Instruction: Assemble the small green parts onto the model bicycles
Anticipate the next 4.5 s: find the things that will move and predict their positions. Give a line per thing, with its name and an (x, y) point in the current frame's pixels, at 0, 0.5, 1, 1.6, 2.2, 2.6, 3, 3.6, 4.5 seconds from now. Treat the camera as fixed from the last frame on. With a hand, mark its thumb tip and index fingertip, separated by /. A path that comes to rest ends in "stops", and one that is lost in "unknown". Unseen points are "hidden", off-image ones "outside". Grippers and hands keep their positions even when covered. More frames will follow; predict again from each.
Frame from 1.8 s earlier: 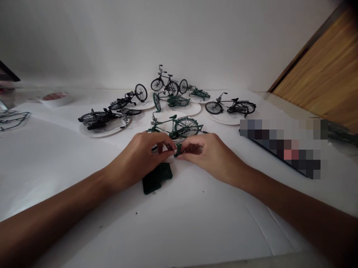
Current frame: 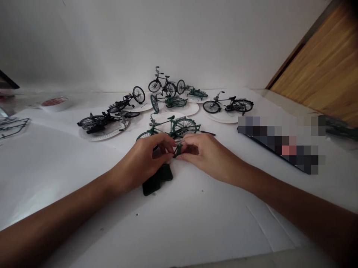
miniature green bicycle pump: (178, 150) (178, 149) (178, 149) (172, 144) (182, 160) stops
green model bicycle: (171, 127) (171, 127) (171, 127) (171, 127) (163, 131) (159, 124) (164, 122) (168, 118) (163, 115)
left hand: (171, 154)/(176, 150) (170, 155)/(176, 151) (168, 151)/(171, 149) (168, 152)/(168, 153) (153, 133)/(144, 118) (154, 126)/(149, 128) (155, 124)/(152, 122) (146, 120)/(145, 121) (156, 166)/(144, 158)
right hand: (178, 156)/(182, 159) (180, 154)/(183, 158) (179, 155)/(184, 159) (189, 124)/(190, 115) (186, 134)/(186, 118) (186, 130)/(189, 114) (180, 131)/(184, 115) (183, 124)/(186, 119) (174, 181)/(174, 165)

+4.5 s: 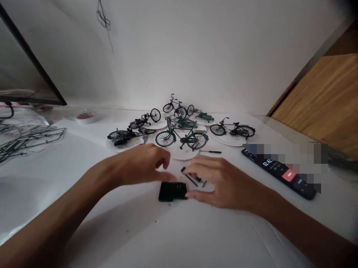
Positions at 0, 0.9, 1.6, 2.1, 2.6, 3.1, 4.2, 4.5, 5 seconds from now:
dark green miniature pannier bag: (173, 191) (186, 157) (188, 163) (192, 164) (189, 159) (189, 168) (188, 164) (191, 163) (193, 162)
left hand: (174, 179)/(163, 171) (179, 159)/(180, 162) (191, 174)/(199, 159) (192, 173)/(204, 149) (188, 164)/(193, 153) (190, 180)/(191, 164) (192, 171)/(189, 159) (193, 169)/(191, 161) (188, 166)/(189, 160)
right hand: (189, 194)/(188, 180) (196, 158)/(190, 155) (189, 168)/(198, 169) (196, 171)/(199, 167) (192, 159)/(188, 154) (190, 177)/(184, 154) (187, 176)/(177, 158) (187, 168)/(177, 156) (191, 171)/(181, 156)

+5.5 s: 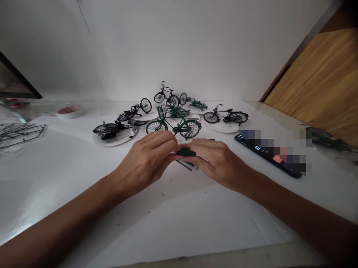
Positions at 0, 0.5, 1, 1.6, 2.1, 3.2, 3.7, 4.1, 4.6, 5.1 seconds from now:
miniature green bicycle pump: (187, 165) (187, 165) (187, 165) (187, 165) (187, 165) (187, 165) (187, 165) (187, 165) (187, 165) (174, 147)
dark green miniature pannier bag: (186, 153) (185, 150) (185, 147) (188, 138) (194, 122) (192, 125) stops
green model bicycle with separate front wheel: (328, 140) (328, 140) (328, 140) (328, 140) (328, 140) (328, 140) (339, 131) (345, 126) (351, 121) (241, 151)
left hand: (179, 155)/(180, 154) (172, 150)/(177, 150) (179, 151)/(182, 149) (183, 147)/(181, 142) (171, 144)/(174, 145) (170, 144)/(170, 144) (170, 144)/(170, 144) (168, 143)/(169, 143) (177, 159)/(182, 149) (169, 148)/(174, 148)
right hand: (184, 159)/(176, 151) (183, 157)/(179, 155) (184, 154)/(188, 149) (193, 139)/(185, 131) (195, 126)/(191, 115) (252, 96)/(247, 90) unknown

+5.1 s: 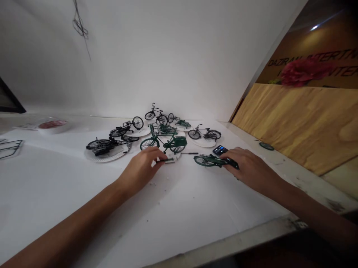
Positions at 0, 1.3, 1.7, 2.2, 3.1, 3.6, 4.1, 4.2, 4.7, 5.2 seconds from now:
miniature green bicycle pump: (169, 160) (163, 156) stops
green model bicycle with separate front wheel: (217, 162) (206, 172) (206, 172) (181, 175) (173, 168) (172, 167) (173, 167) (174, 167) (168, 162) (172, 165)
small spoked bicycle wheel: (266, 146) (266, 146) (266, 146) (266, 146) hidden hidden (274, 146) (263, 144) (196, 167) (195, 170)
left hand: (164, 161)/(167, 161) (147, 140)/(143, 145) (172, 164)/(167, 169) (175, 166)/(174, 161) (169, 163)/(166, 161) (167, 158)/(164, 160) (168, 157)/(165, 160) (168, 155)/(165, 158) (161, 151)/(159, 153) (163, 154)/(161, 157)
right hand: (225, 164)/(220, 160) (202, 148)/(199, 143) (207, 157)/(211, 162) (191, 157)/(191, 161) (248, 123)/(247, 121) unknown

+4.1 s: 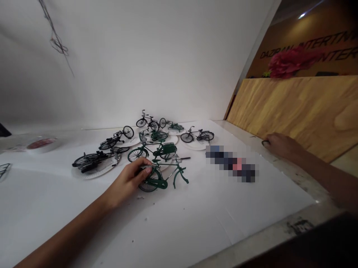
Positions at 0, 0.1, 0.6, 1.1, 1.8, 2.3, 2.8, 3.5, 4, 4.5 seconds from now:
green model bicycle with separate front wheel: (161, 177) (162, 177) (156, 172) (160, 175) (159, 191) (157, 197) (155, 190) (151, 191) (166, 186) (153, 188)
small spoked bicycle wheel: (266, 144) (254, 143) (183, 176) (182, 180) (183, 200) (182, 203) (182, 206) (181, 206) (179, 201) hidden
left hand: (153, 167)/(152, 170) (152, 166)/(152, 169) (146, 162)/(145, 164) (148, 165)/(147, 167) (147, 180)/(148, 182) (149, 181)/(144, 187) (176, 197)/(177, 199) (176, 200)/(171, 206) (163, 184)/(160, 194) (171, 183)/(167, 189)
right hand: (256, 136)/(258, 137) (249, 136)/(249, 139) (182, 169)/(188, 172) (182, 172)/(187, 175) (183, 195)/(187, 191) (181, 197)/(186, 192) (177, 197)/(184, 194) (172, 187)/(179, 189) (175, 190)/(180, 191) (173, 182)/(177, 187)

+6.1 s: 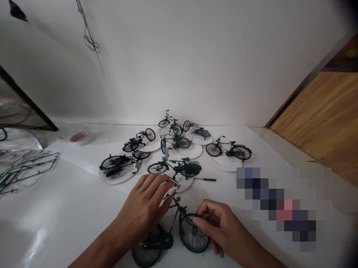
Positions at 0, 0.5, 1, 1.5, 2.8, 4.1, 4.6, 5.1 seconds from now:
green model bicycle: (174, 168) (174, 168) (174, 168) (174, 168) (174, 168) (177, 166) (174, 161) (174, 161)
dark green miniature pannier bag: (193, 169) (193, 169) (193, 169) (193, 169) (193, 169) (195, 160) (190, 152) (190, 152)
green model bicycle with separate front wheel: (168, 231) (170, 235) (169, 237) (168, 235) (175, 241) (177, 241) (177, 246) (182, 251)
small spoked bicycle wheel: (195, 232) (199, 236) (198, 237) (198, 231) (204, 235) (210, 226) (209, 227) (209, 239)
left hand: (170, 195)/(176, 186) (175, 203)/(179, 198) (174, 203)/(179, 200) (174, 203)/(180, 201) (148, 170)/(148, 157) (156, 186)/(157, 188) (178, 210)/(184, 210) (181, 215)/(192, 206)
right hand: (193, 214)/(200, 220) (194, 213)/(201, 223) (195, 215)/(200, 224) (195, 213)/(202, 222) (202, 236)/(196, 216) (202, 228)/(199, 218) (200, 219)/(199, 217) (193, 228)/(190, 223)

